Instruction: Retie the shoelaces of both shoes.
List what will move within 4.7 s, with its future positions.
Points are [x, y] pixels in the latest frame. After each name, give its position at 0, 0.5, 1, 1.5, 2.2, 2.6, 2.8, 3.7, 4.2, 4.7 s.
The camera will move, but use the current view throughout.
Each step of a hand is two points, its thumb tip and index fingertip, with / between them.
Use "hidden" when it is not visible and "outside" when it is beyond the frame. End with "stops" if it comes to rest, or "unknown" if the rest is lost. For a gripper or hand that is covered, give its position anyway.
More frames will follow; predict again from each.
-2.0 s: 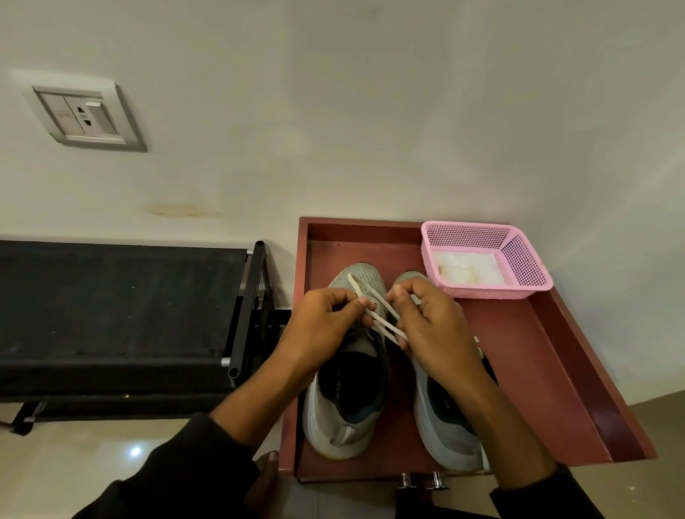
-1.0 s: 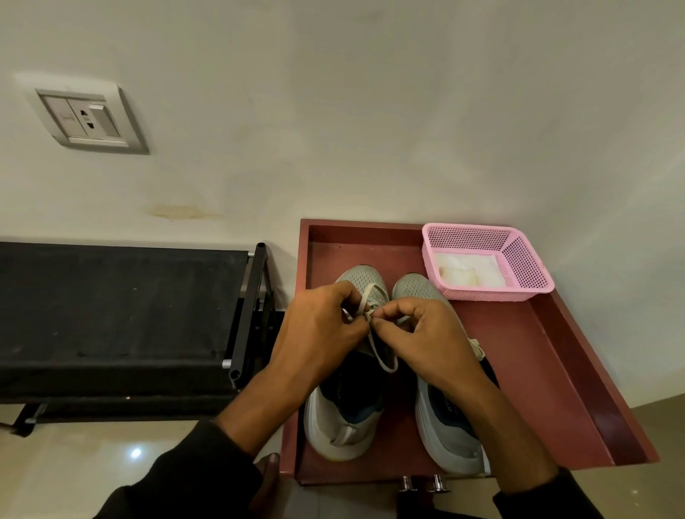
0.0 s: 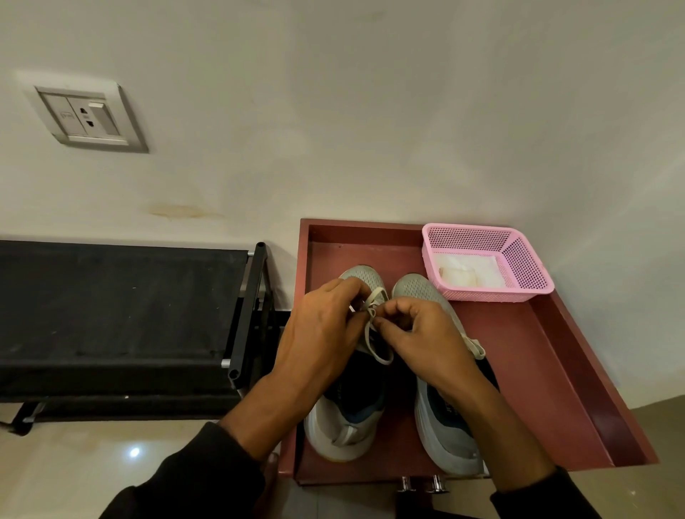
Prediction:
left hand: [370, 312]/[369, 305] [373, 314]/[369, 311] [374, 313]/[372, 313] [372, 312]/[371, 312] [373, 318]/[370, 317] [366, 329]/[364, 323] [358, 335]/[356, 330] [394, 312]/[389, 325] [366, 304]/[373, 309] [369, 316]/[369, 298]
right hand: [375, 317]/[368, 317] [380, 310]/[379, 306] [386, 308]/[380, 303] [396, 296]/[389, 292] [403, 290]/[394, 281] [410, 291]/[405, 280] [413, 291]/[407, 281] [390, 278]/[379, 257] [379, 311]/[379, 304] [369, 320]/[363, 316]

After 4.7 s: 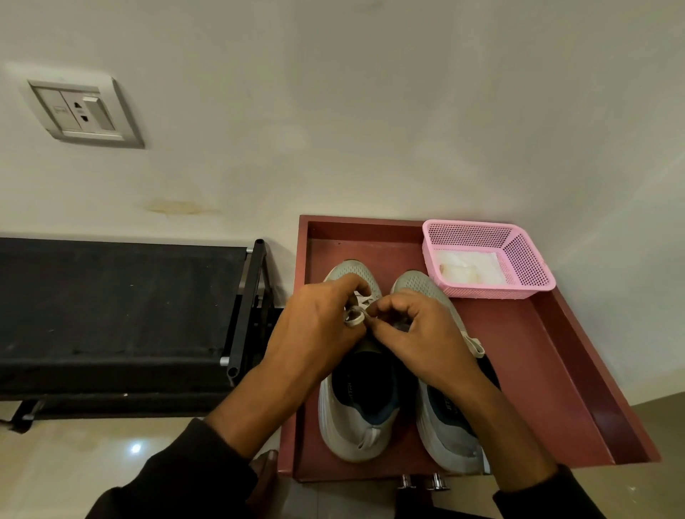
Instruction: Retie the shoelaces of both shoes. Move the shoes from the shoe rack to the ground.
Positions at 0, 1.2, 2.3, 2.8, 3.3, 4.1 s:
grey sneaker with white laces: [359, 362] [355, 361] [352, 360] [352, 361] [351, 357] [363, 382]
grey sneaker with white laces: [443, 377] [443, 377] [444, 372] [421, 358] [420, 354] [441, 389]
left hand: [368, 314]/[369, 296] [366, 304]/[362, 301] [379, 381]/[360, 299] [339, 380]/[355, 302] [332, 351]/[348, 290] [369, 377]/[363, 335]
right hand: [368, 318]/[363, 314] [384, 303]/[379, 295] [451, 376]/[449, 346] [448, 368]/[427, 314] [442, 358]/[435, 306] [445, 390]/[452, 346]

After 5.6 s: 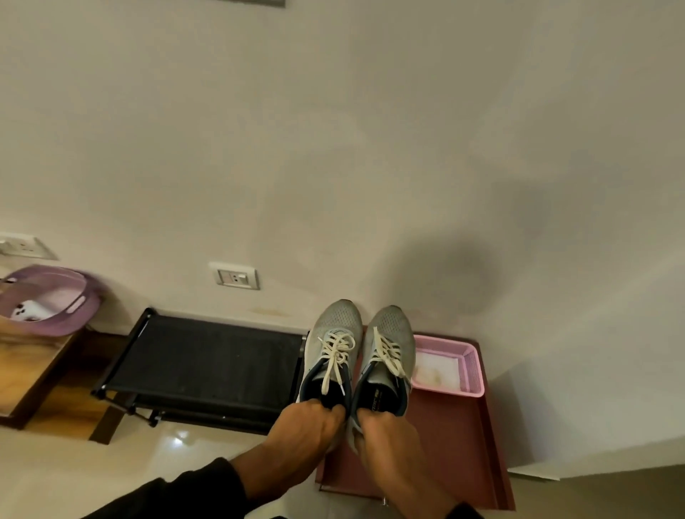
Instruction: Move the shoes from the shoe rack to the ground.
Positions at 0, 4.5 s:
grey sneaker with white laces: [384, 370] [231, 417]
right hand: [354, 424]/[354, 422] [232, 444]/[239, 432]

